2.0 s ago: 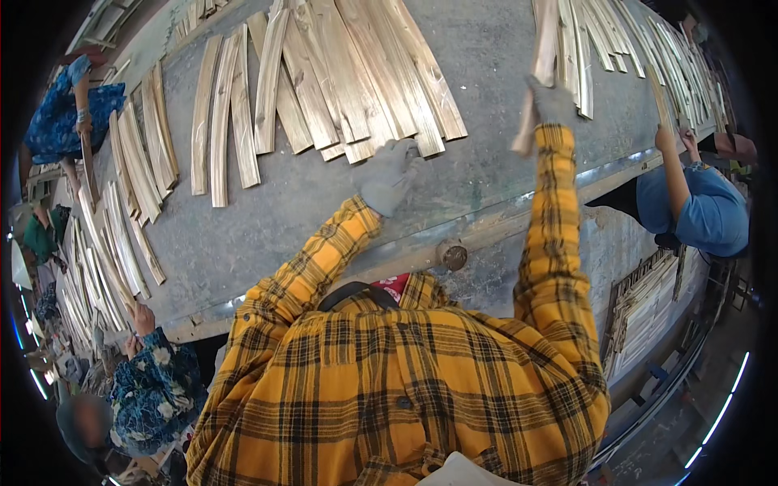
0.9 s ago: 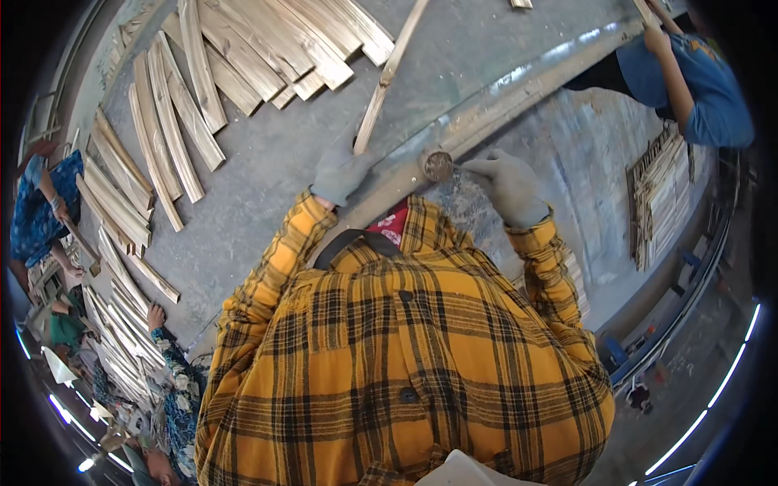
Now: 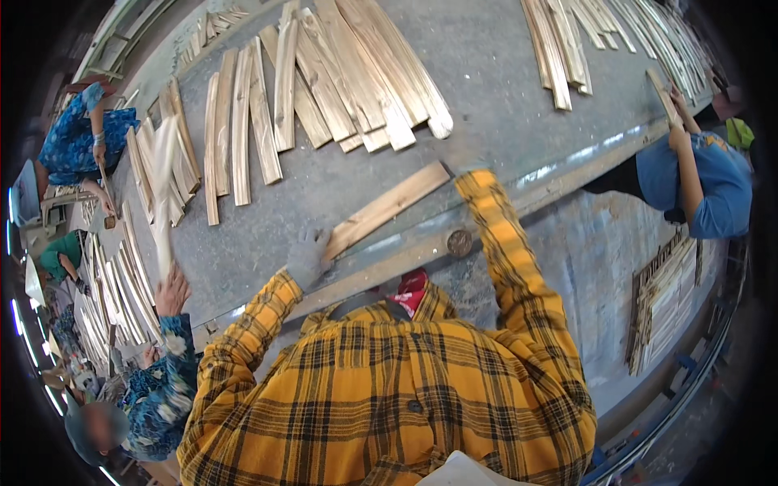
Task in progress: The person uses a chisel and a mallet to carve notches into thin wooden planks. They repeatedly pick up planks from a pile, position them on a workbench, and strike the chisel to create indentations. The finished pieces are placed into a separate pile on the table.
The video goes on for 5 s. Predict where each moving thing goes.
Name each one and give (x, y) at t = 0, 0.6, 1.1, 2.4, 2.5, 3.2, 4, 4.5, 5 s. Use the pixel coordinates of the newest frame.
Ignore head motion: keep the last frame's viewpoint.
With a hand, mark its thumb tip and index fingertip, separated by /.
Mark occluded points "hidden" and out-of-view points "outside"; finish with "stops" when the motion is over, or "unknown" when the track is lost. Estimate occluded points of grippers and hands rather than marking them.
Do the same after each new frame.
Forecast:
narrow metal blade tool: (447, 170) (492, 109) hidden (452, 108) (451, 109) (481, 133) hidden hidden (460, 117)
tan knotted wooden plank: (387, 209) (360, 205) (403, 227) stops
thin wooden plank: (416, 61) (444, 70) (527, 17) (567, 35) stops
chalk-marked wooden plank: hidden hidden (377, 37) (403, 47) (399, 47) (401, 138) (542, 57) (553, 55) (553, 55)
thin wooden plank: hidden hidden hidden hidden hidden hidden (375, 53) (346, 82) (368, 104)
wide wooden plank: hidden hidden hidden hidden hidden hidden hidden (396, 63) (411, 73)
left hand: (327, 260)/(329, 227) (381, 179)/(378, 155) (411, 89)/(417, 74) (421, 102)/(402, 92) (411, 100)/(403, 95) (366, 230)/(346, 195) (445, 130)/(396, 93) (362, 149)/(359, 129) (399, 172)/(399, 166)
right hand: (434, 138)/(451, 123) (471, 124)/(470, 119) (533, 70)/(542, 68) (443, 121)/(444, 116) (435, 125)/(435, 117) (479, 132)/(464, 109) (538, 73)/(546, 67) (438, 158)/(447, 111) (437, 152)/(437, 127)

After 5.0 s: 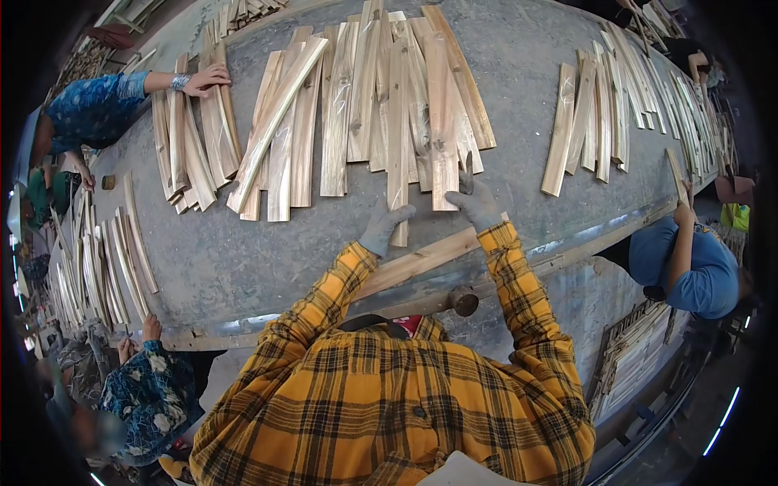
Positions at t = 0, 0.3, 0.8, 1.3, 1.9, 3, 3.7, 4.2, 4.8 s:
narrow metal blade tool: (469, 166) (457, 187) (439, 153) (469, 139) (504, 125) (523, 149) (542, 153) (466, 159) (501, 250)
thin wooden plank: (397, 140) (393, 151) (423, 162) (579, 100) (583, 106) (583, 106) (583, 106) hidden hidden
wide wooden plank: (442, 122) (426, 137) (414, 135) (591, 102) (598, 113) (598, 113) (598, 113) (598, 113) hidden
brown wooden plank: (463, 75) (463, 75) (463, 75) (463, 75) (494, 50) (594, 88) stops
tan wooden plank: hidden hidden hidden (456, 85) (456, 85) (485, 78) (550, 79) (538, 88) (538, 88)
pale plank with dark knot: hidden hidden hidden (437, 81) (437, 81) (434, 68) (442, 121) (436, 138) (417, 261)
left hand: (407, 206)/(406, 199) (402, 207)/(416, 197) (433, 213)/(410, 192) (445, 169)/(451, 145) (402, 162)/(404, 148) (465, 152)/(432, 106) (429, 205)/(434, 174) (404, 230)/(400, 181) (355, 309)/(363, 283)
right hand: (443, 194)/(446, 171) (434, 214)/(435, 193) (421, 176)/(426, 167) (559, 121)/(570, 117) (527, 129)/(523, 106) (500, 157)/(500, 150) (545, 137)/(560, 130) (459, 173)/(459, 153) (493, 259)/(499, 248)

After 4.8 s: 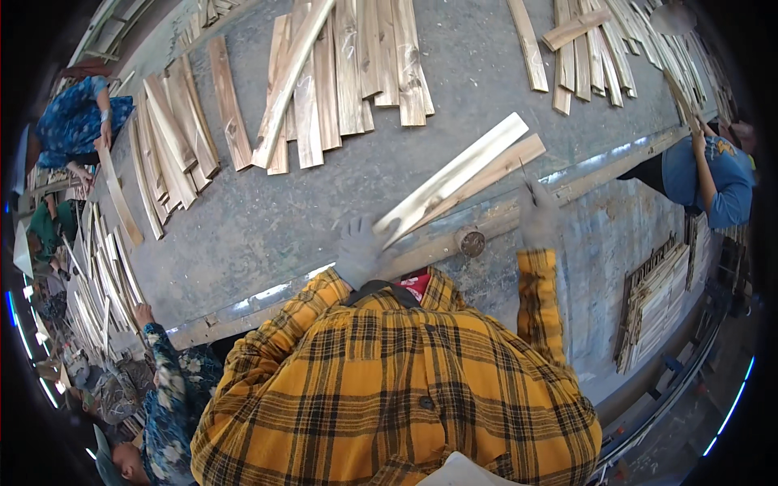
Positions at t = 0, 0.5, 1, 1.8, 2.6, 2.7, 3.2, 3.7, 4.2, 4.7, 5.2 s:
narrow metal blade tool: (525, 174) (504, 140) (484, 111) (455, 81) (457, 96) (457, 98) (458, 107) (470, 141) hidden hidden hidden
knotted wooden plank: (408, 55) (428, 41) (447, 49) (514, 22) (514, 22) (514, 22) (514, 22) (514, 22) (514, 22) hidden hidden
thin wooden plank: hidden (377, 41) (368, 53) (428, 62) (556, 53) (556, 53) (556, 53) (556, 53) (556, 53) hidden hidden
chalk-marked wooden plank: hidden hidden (417, 47) (417, 47) (417, 47) (417, 47) (418, 50) (419, 83) (546, 41) (451, 85) (451, 85)
knotted wooden plank: hidden hidden (391, 37) (391, 37) (388, 20) (394, 24) (384, 61) (381, 92) (380, 93) outside (436, 10)
brown wooden plank: hidden hidden hidden hidden hidden hidden (375, 32) (375, 32) (375, 32) (375, 32) (369, 14)
left hand: (392, 246)/(398, 218) (394, 81)/(376, 66) (365, 118)/(371, 108) (435, 145)/(414, 110) (420, 90)/(387, 61) (418, 92)/(384, 66) (394, 133)/(402, 115) (390, 161)/(396, 143) (386, 182)/(385, 157) (414, 120)/(382, 91) (384, 117)/(364, 92)
right hand: (518, 182)/(523, 173) (438, 110)/(447, 98) (468, 114)/(465, 104) (431, 105)/(431, 99) (493, 77)/(510, 64) (444, 100)/(464, 72) (442, 137)/(440, 112) (452, 167)/(443, 146) (540, 98)/(552, 84) (469, 65)/(494, 50) (422, 79)/(431, 64)

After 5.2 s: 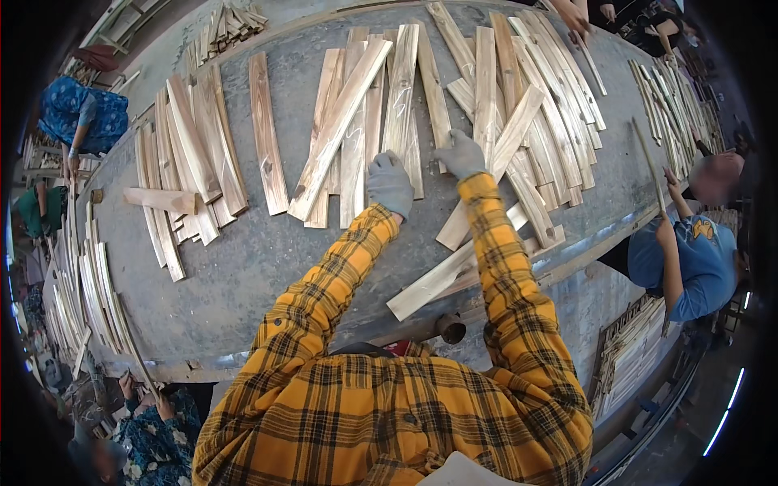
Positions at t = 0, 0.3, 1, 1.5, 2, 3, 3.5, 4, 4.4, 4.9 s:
narrow metal blade tool: hidden hidden hidden (579, 270) (505, 236) hidden hidden (552, 159) (508, 146) (441, 131)
tan knotted wooden plank: (474, 277) (474, 277) (474, 277) (483, 233) (303, 225) (231, 275) stops
pale plank with dark knot: (456, 265) (456, 265) (456, 265) (456, 222) (283, 234) (229, 300) stops
brown wooden plank: (433, 87) (463, 100) (600, 240) (564, 243) (458, 219) hidden hidden hidden hidden hidden
long pale wooden plank: (338, 128) (338, 128) (338, 128) (338, 128) (338, 128) (338, 128) (386, 63) (396, 88) (407, 96) (453, 125)
chalk-marked wooden plank: (354, 148) (354, 148) (354, 148) (354, 148) (354, 148) (354, 148) (427, 89) (522, 99) (586, 94) (587, 138)
left hand: (408, 183)/(393, 155) (397, 168)/(383, 148) (478, 194)/(466, 173) (421, 256)/(416, 236) (288, 307)/(297, 285) (368, 283)/(357, 282) (353, 150)/(342, 118) (373, 192)/(372, 156) (382, 196)/(377, 151) (410, 205)/(406, 166)
right hand: (448, 150)/(456, 135) (488, 151)/(475, 148) (574, 275)/(567, 260) (562, 277)/(545, 267) (470, 259)/(464, 237) (429, 175)/(438, 171) (425, 161)/(441, 138) (524, 161)/(518, 147) (541, 149)/(544, 144) (411, 155)/(430, 136)

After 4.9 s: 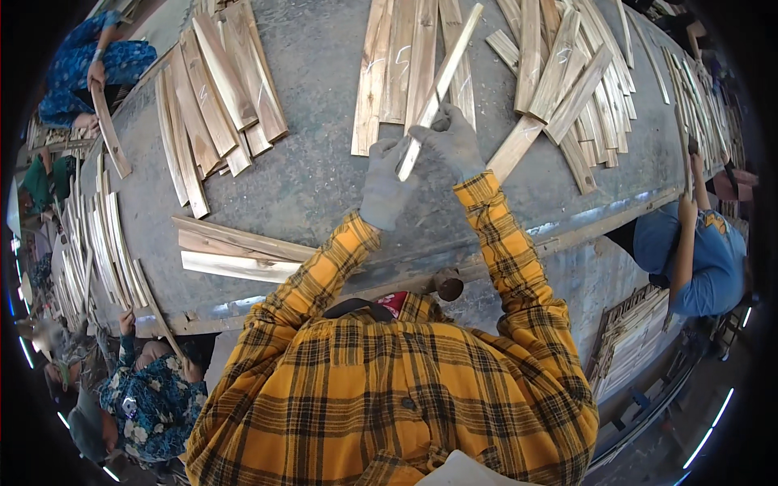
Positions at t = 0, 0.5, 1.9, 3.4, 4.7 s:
narrow metal blade tool: (439, 103) hidden hidden (548, 205) (412, 319)
long pale wooden plank: (440, 92) (481, 104) (593, 80) (593, 80) hidden
thin wooden plank: (459, 67) (459, 67) (490, 34) (531, 129) hidden
chalk-marked knotted plank: (371, 75) (371, 75) (428, 16) (390, 64) (310, 300)
left hand: (413, 177)/(406, 139) (421, 169)/(388, 128) (446, 96)/(404, 63) (376, 140)/(351, 124) (266, 293)/(265, 248)
right hand: (411, 129)/(430, 110) (476, 120)/(478, 110) (484, 139)/(497, 127) (518, 211)/(520, 196) (419, 334)/(419, 329)

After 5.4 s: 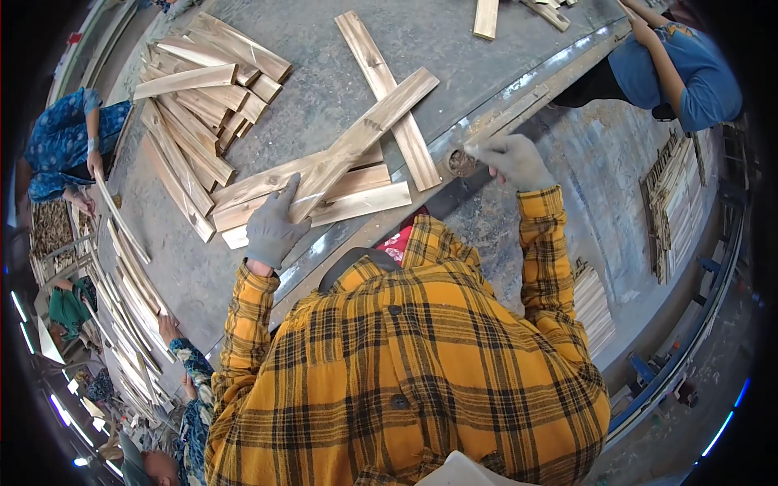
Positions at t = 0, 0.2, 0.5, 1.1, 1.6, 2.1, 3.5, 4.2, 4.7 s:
narrow metal blade tool: (463, 147) (443, 86) (431, 83) (439, 92) (393, 158) hidden (360, 68) (346, 57) (335, 62)
pale plank with dark knot: (326, 211) (326, 211) (326, 211) (326, 211) (326, 211) (278, 192) (275, 180) stops
chalk-marked knotted plank: (362, 139) (370, 129) (364, 128) (360, 110) outside stops
reddish knotted wooden plank: (388, 97) (388, 97) (388, 97) (388, 97) (372, 62) (378, 75) (303, 155) (294, 157) (294, 162)
left hand: (308, 223)/(298, 173) (307, 223)/(297, 172) (305, 225)/(294, 173) (301, 211)/(289, 163) (363, 176)/(356, 156) (314, 184)/(304, 154) (289, 213)/(296, 212) (295, 240)/(290, 222) (290, 243)/(292, 222)
right hand: (477, 153)/(476, 154) (457, 100)/(451, 91) (446, 97)/(436, 83) (456, 106)/(450, 95) (392, 127)/(416, 93) (373, 85)/(397, 72) (377, 79)/(368, 71) (364, 64)/(347, 57) (363, 72)/(346, 62)

